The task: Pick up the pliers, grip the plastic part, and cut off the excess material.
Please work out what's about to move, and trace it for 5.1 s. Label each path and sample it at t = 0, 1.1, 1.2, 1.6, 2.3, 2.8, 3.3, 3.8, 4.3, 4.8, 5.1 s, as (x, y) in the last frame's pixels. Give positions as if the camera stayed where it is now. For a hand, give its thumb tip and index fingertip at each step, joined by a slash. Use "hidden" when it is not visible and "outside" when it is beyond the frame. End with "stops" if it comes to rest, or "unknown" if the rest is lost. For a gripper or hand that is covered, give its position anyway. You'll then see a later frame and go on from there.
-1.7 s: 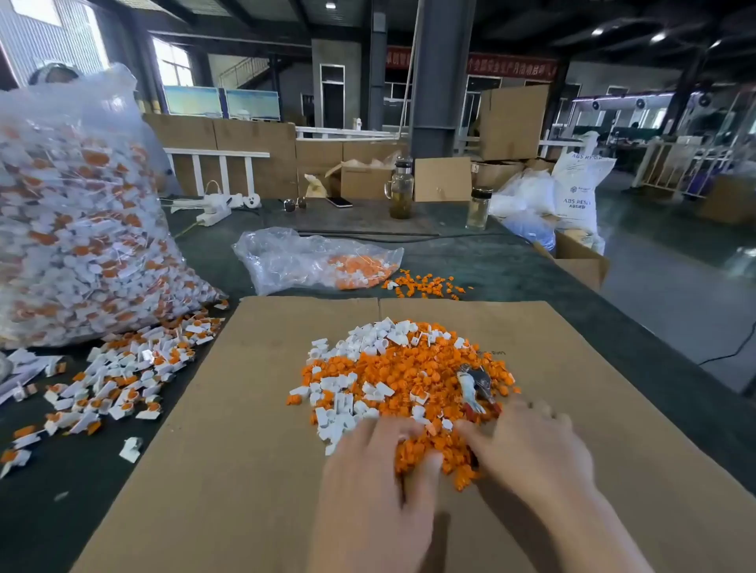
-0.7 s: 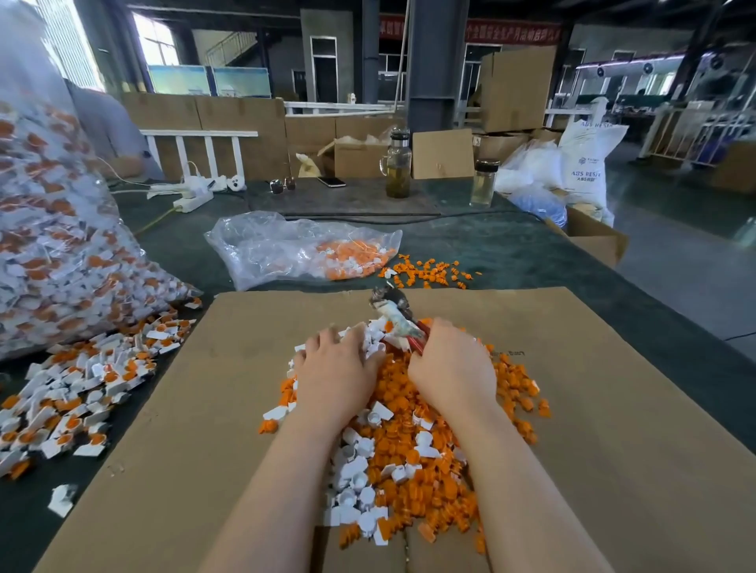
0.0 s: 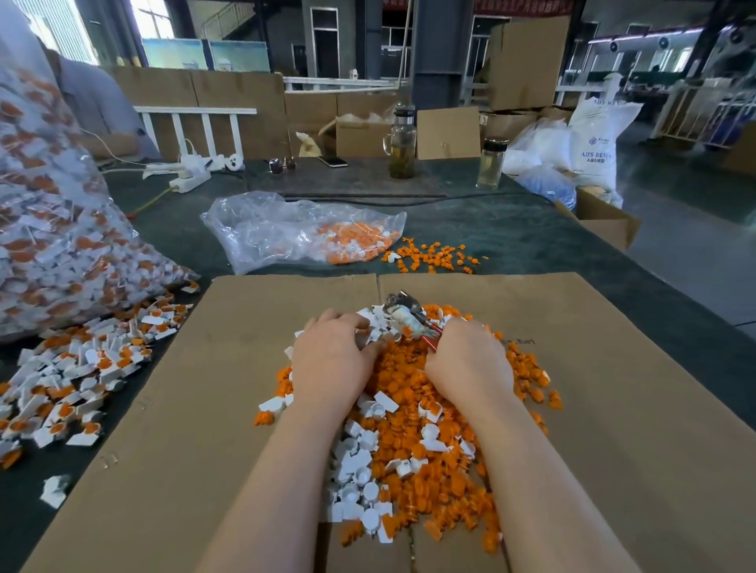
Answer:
red-handled pliers wrapped in tape: (411, 320) (416, 277) (418, 275) (425, 268) (425, 270) (421, 268) (408, 271) (409, 272) (411, 271) (401, 274) (419, 282)
small white plastic part with orange insert: hidden (378, 324) (379, 324) (372, 320) (372, 309) (377, 310) (392, 311) (395, 313) (396, 308) (391, 308) (368, 295)
left hand: (384, 333)/(365, 318) (395, 321)/(407, 303) (397, 320)/(404, 304) (400, 323)/(396, 301) (387, 304)/(391, 292) (387, 312)/(375, 304) (395, 311)/(392, 309) (399, 311)/(398, 311) (399, 310)/(391, 312) (395, 310)/(388, 313) (371, 300)/(366, 297)
right hand: (435, 348)/(444, 343) (403, 309)/(410, 303) (402, 309)/(410, 300) (407, 309)/(413, 294) (406, 310)/(419, 295) (403, 311)/(417, 294) (403, 315)/(417, 291) (405, 313)/(416, 291) (407, 312)/(414, 292) (403, 314)/(410, 290) (414, 324)/(419, 312)

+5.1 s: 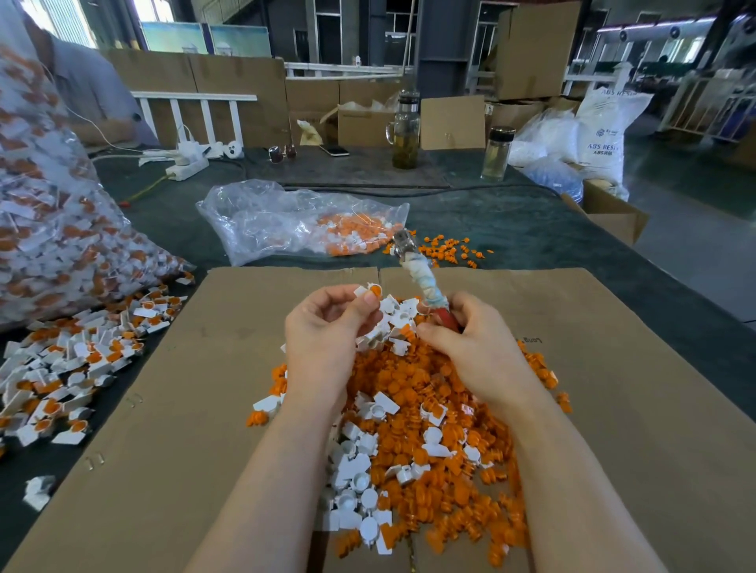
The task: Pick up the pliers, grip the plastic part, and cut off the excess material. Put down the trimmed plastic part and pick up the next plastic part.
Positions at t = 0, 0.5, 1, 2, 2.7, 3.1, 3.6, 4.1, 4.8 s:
red-handled pliers wrapped in tape: (423, 278) (405, 312) (406, 273) (410, 294) (398, 314) (391, 311) (428, 304) (416, 315) (411, 324)
small white plastic part with orange insert: (369, 291) (354, 285) (393, 303) (362, 289) (351, 285) (326, 281) (183, 325) hidden hidden
left hand: (371, 296)/(366, 293) (358, 292)/(355, 287) (393, 306)/(389, 308) (363, 295)/(360, 292) (353, 291)/(351, 290) (327, 288)/(321, 282) (202, 343)/(161, 316) (204, 308)/(169, 315) (312, 336)/(311, 330)
right hand: (416, 322)/(422, 310) (407, 356)/(410, 332) (401, 311)/(408, 299) (407, 334)/(418, 325) (416, 349)/(400, 345) (402, 341)/(407, 344) (440, 330)/(449, 338) (435, 341)/(440, 333) (430, 345)/(436, 336)

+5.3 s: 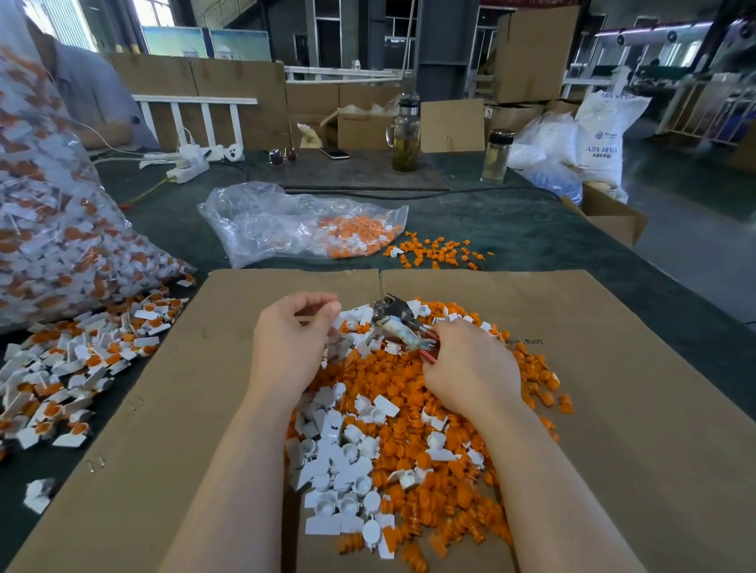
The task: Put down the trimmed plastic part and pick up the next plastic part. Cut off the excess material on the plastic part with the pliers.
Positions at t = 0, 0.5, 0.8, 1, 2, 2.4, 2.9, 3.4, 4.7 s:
red-handled pliers wrapped in tape: (403, 327) (407, 299) (399, 298) (413, 279) (420, 266) (414, 266) (426, 265) (419, 267) (392, 316)
small white plastic part with orange insert: (307, 318) (362, 319) (382, 328) (395, 307) (402, 312) (402, 312) (402, 306) (387, 299) (348, 283)
left hand: (334, 300)/(338, 294) (390, 324)/(384, 299) (406, 319)/(417, 310) (388, 304)/(404, 306) (401, 315)/(398, 319) (402, 318)/(396, 317) (403, 315)/(396, 314) (389, 298)/(383, 307) (352, 290)/(351, 291)
right hand: (422, 348)/(429, 341) (418, 324)/(427, 323) (414, 329)/(413, 318) (414, 316)/(418, 314) (413, 312)/(425, 283) (415, 319)/(426, 288) (411, 306)/(424, 287) (409, 311)/(413, 291) (405, 353)/(398, 357)

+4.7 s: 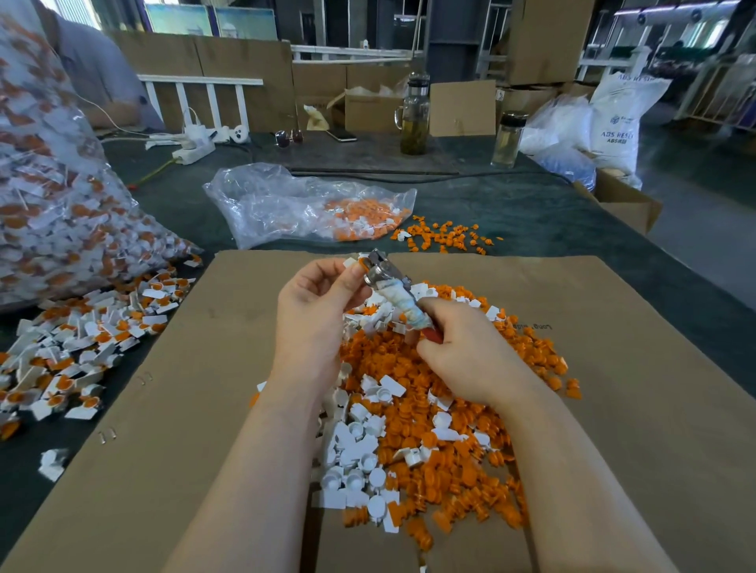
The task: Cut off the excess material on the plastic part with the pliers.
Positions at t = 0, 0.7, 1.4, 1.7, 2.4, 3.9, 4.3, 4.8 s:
red-handled pliers wrapped in tape: (399, 297) (431, 297) (414, 315) (414, 314) (420, 288) (438, 252) (448, 248) (440, 249)
small white plastic part with orange insert: (356, 262) (204, 302) hidden hidden hidden hidden hidden hidden
small white plastic part with orange insert: hidden hidden hidden hidden (316, 320) (400, 289) (405, 284) (413, 280)
left hand: (359, 270)/(359, 270) (206, 310)/(213, 304) (317, 321)/(328, 303) (319, 322)/(322, 324) (329, 317)/(321, 316) (405, 291)/(403, 293) (409, 291)/(406, 293) (414, 288)/(409, 285)
right hand: (412, 334)/(405, 338) (449, 327)/(456, 330) (437, 335)/(441, 334) (432, 334)/(444, 330) (421, 309)/(437, 304) (416, 287)/(423, 288) (424, 280)/(426, 273) (422, 285)/(436, 284)

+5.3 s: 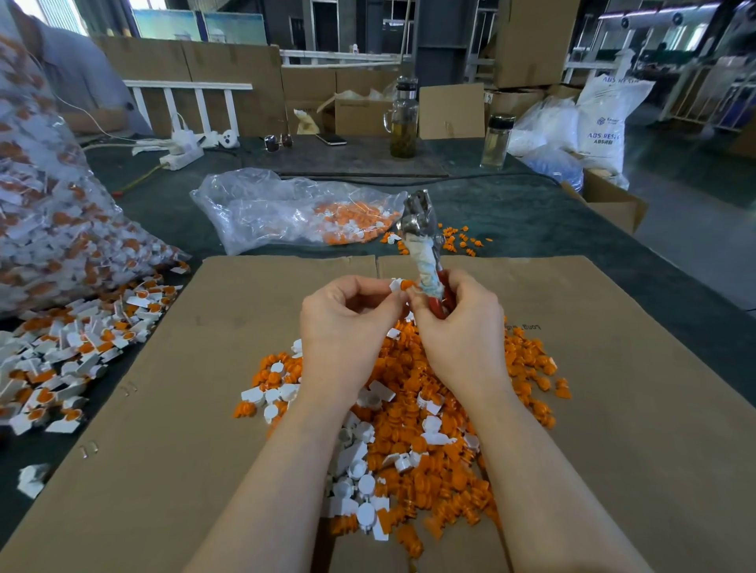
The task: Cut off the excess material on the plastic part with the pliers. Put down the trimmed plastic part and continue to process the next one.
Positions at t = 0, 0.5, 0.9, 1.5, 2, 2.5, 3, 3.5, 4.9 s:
red-handled pliers wrapped in tape: (423, 253) (413, 256) (410, 284) (394, 298) (400, 292) (430, 299) (416, 314) (412, 314) (432, 264)
small white plastic part with orange insert: (400, 285) (391, 284) (360, 271) (349, 268) (287, 268) (190, 320) (178, 315) stops
left hand: (404, 292)/(399, 287) (392, 283)/(387, 287) (362, 274)/(360, 274) (353, 275)/(354, 274) (289, 274)/(291, 272) (194, 330)/(194, 317) (324, 304)/(326, 298) (342, 320)/(338, 312) (359, 311)/(355, 309)
right hand: (407, 290)/(418, 287) (403, 296)/(407, 290) (405, 331)/(410, 325) (406, 343)/(393, 341) (396, 325)/(411, 333) (432, 326)/(449, 328) (433, 337)/(443, 332) (428, 336)/(441, 324) (420, 298)/(436, 291)

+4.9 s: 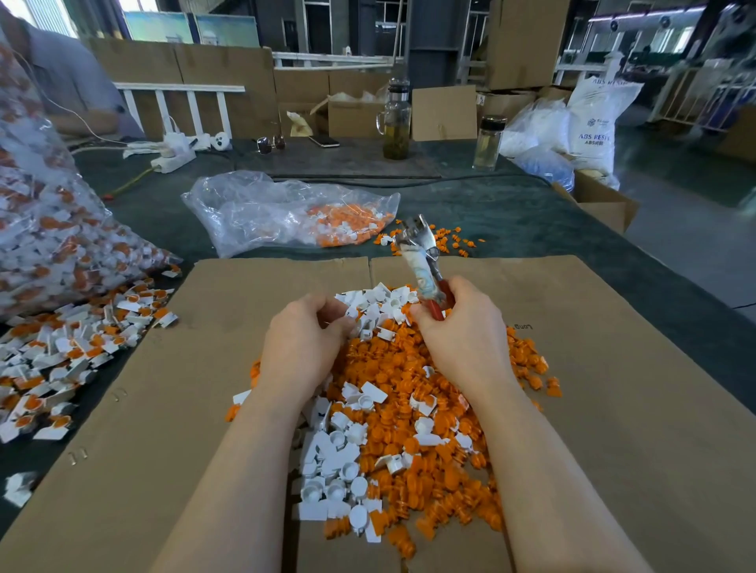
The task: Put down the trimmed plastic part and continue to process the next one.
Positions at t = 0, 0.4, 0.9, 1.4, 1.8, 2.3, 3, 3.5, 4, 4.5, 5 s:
red-handled pliers wrapped in tape: (423, 265) (427, 259) (417, 254) (410, 254) (414, 253) (416, 251) (400, 258) (408, 267) (391, 299) (377, 301) (421, 283)
small white plastic part with orange insert: (326, 321) (353, 306) (376, 294) (394, 302) (390, 298) (388, 293) (378, 288) (363, 279) (342, 272) (333, 271) hidden
left hand: (351, 313)/(347, 311) (376, 308)/(360, 298) (383, 300)/(376, 292) (394, 305)/(399, 296) (395, 300)/(394, 291) (394, 294)/(385, 292) (384, 291)/(381, 287) (366, 282)/(363, 278) (350, 274)/(348, 271) (337, 276)/(339, 273) unknown
right hand: (411, 299)/(428, 292) (411, 295)/(422, 286) (401, 296)/(411, 277) (404, 299)/(416, 274) (402, 294)/(413, 273) (403, 293)/(410, 269) (387, 290)/(394, 284) (394, 310)/(399, 304) (384, 343)/(385, 325) (391, 342)/(379, 347) (428, 312)/(440, 327)

